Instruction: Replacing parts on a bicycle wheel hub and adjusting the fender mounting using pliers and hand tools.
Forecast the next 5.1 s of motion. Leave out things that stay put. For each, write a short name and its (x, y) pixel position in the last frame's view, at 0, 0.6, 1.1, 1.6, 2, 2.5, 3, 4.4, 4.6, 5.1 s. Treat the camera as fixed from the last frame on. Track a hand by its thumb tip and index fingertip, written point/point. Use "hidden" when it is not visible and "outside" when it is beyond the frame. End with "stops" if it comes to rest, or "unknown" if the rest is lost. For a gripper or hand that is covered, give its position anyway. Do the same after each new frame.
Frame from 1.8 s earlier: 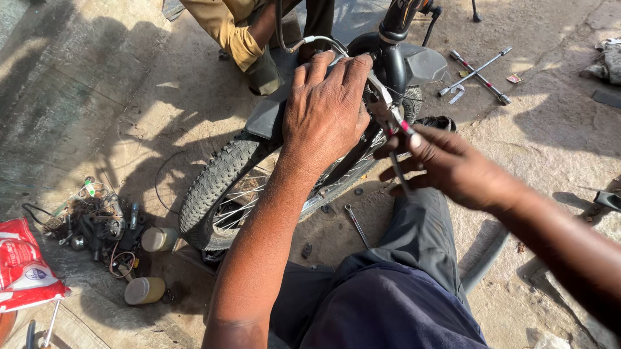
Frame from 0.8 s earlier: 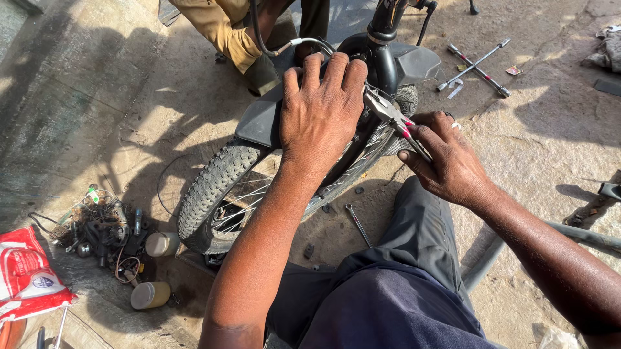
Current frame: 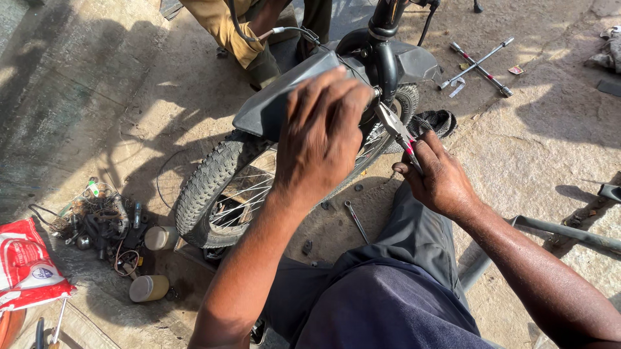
pliers with red-banded handles: (403, 138) (407, 153) (431, 90) (436, 83) (438, 90) (439, 94) (430, 99) (353, 145) (370, 152) (424, 193)
left hand: (356, 113)/(364, 87) (335, 195)/(335, 182) (335, 222)/(334, 215) (232, 198)/(218, 185) (245, 172)/(200, 149) (256, 171)/(201, 150) (252, 170)/(201, 152) (343, 140)/(335, 131) (349, 134)/(345, 146) (343, 140)/(333, 127)
right hand: (396, 168)/(415, 158) (403, 185)/(415, 168) (373, 139)/(411, 122) (375, 130)/(416, 118) (380, 133)/(416, 118) (377, 134)/(414, 125) (375, 138)/(406, 133) (345, 170)/(340, 173) (372, 168)/(373, 183) (422, 208)/(419, 211)

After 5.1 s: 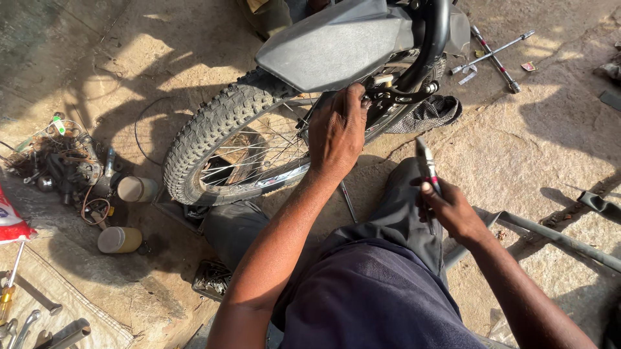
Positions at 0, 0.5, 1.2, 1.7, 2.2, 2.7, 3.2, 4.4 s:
pliers with red-banded handles: (429, 174) (420, 175) (365, 104) (370, 123) (373, 129) (356, 186) (309, 198) (309, 198)
left hand: (366, 105)/(359, 88) (367, 104)/(359, 91) (373, 109)/(356, 90) (378, 106)/(357, 93) (373, 108)/(351, 114) (296, 159)/(286, 147) (227, 266)/(229, 264) (241, 285)/(239, 289)
right hand: (425, 189)/(418, 192) (416, 195)/(407, 193) (345, 144)/(343, 130) (360, 144)/(359, 133) (360, 151)/(359, 152) (363, 182)/(358, 187) (371, 182)/(362, 187) (422, 161)/(425, 164)

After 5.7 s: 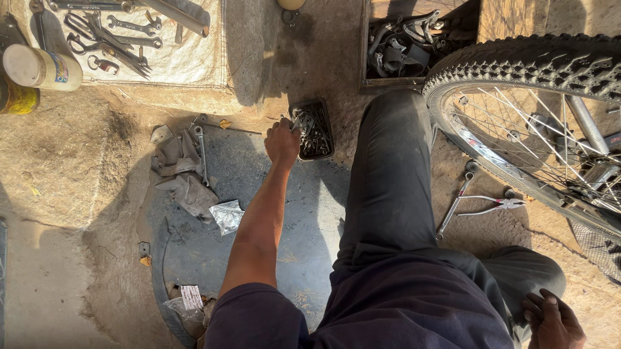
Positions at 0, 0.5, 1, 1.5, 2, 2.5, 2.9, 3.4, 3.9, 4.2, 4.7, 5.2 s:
silver L-shaped hex key: hidden hidden hidden hidden hidden (301, 111) (474, 199) (588, 256) outside outside outside outside
left hand: (299, 129)/(291, 128) (314, 136)/(293, 118) (323, 152)/(311, 139) (318, 144)/(311, 135) (306, 127)/(299, 119) (302, 115)/(306, 112) (470, 180)/(475, 186) (589, 273)/(590, 250) outside outside outside outside
right hand: (552, 291)/(543, 290) (549, 289)/(542, 288) (548, 288)/(541, 289) (548, 289)/(538, 290) (553, 292)/(544, 294) (550, 296)/(542, 295) (533, 284)/(509, 269) outside/(611, 270) outside outside/(608, 287) outside outside

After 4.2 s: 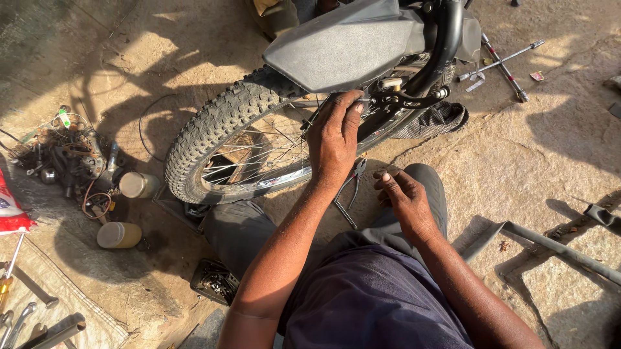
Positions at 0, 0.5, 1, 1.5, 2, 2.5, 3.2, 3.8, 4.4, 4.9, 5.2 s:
silver L-shaped hex key: (363, 100) (363, 101) (360, 102) (359, 98) (367, 105) (353, 105) (357, 105) (351, 107) (355, 105) (361, 105) (352, 109)
left hand: (358, 106)/(358, 92) (360, 108)/(357, 95) (362, 105)/(358, 98) (355, 97)/(362, 112) (368, 117)/(366, 108) (341, 112)/(340, 104) (355, 113)/(338, 103) (321, 96)/(341, 118) (336, 102)/(346, 136) (352, 139)/(344, 106) (326, 95)/(340, 115)
right hand: (385, 175)/(375, 177) (390, 152)/(381, 155) (406, 105)/(383, 102) (401, 104)/(387, 118) (402, 105)/(389, 115) (401, 105)/(388, 116) (402, 105)/(391, 122) (406, 106)/(388, 110) (402, 105)/(388, 107) (403, 104)/(386, 114) (403, 105)/(385, 113)

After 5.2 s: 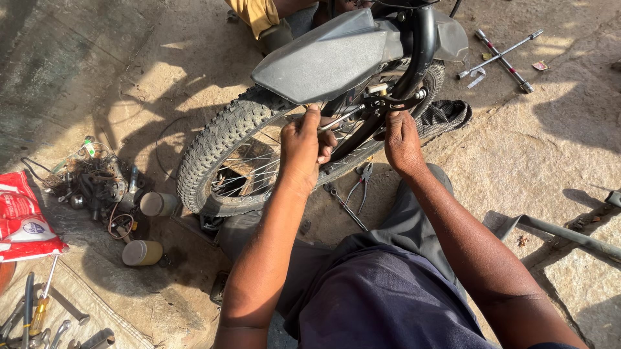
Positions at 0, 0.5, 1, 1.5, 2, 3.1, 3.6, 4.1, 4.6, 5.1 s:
left hand: (315, 107)/(331, 124) (331, 125)/(327, 145) (345, 140)/(325, 134) (323, 105)/(331, 123) (339, 129)/(317, 140) (336, 132)/(318, 145) (351, 129)/(322, 131) (341, 128)/(319, 136) (340, 133)/(326, 124) (318, 109)/(330, 133)
right hand: (394, 107)/(380, 117) (394, 108)/(378, 118) (357, 102)/(345, 113) (355, 105)/(344, 113) (355, 107)/(348, 118) (356, 108)/(349, 118) (360, 107)/(352, 114) (357, 105)/(350, 115) (358, 106)/(347, 116) (357, 106)/(344, 110)

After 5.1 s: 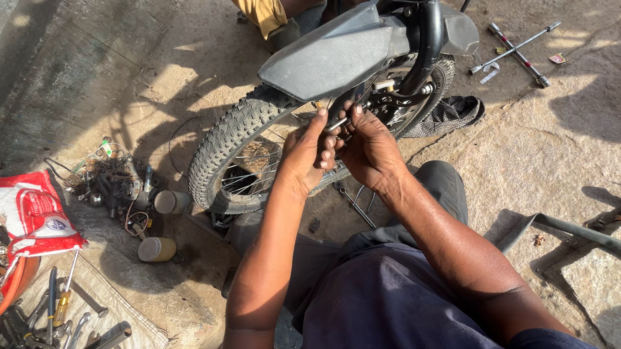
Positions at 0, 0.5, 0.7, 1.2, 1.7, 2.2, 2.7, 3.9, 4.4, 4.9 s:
left hand: (322, 108)/(334, 132) (329, 115)/(342, 136) (337, 121)/(335, 134) (313, 113)/(337, 138) (326, 116)/(342, 133) (328, 103)/(332, 128) (363, 141)/(346, 143) (347, 133)/(343, 151) (327, 108)/(336, 127) (337, 123)/(341, 142)

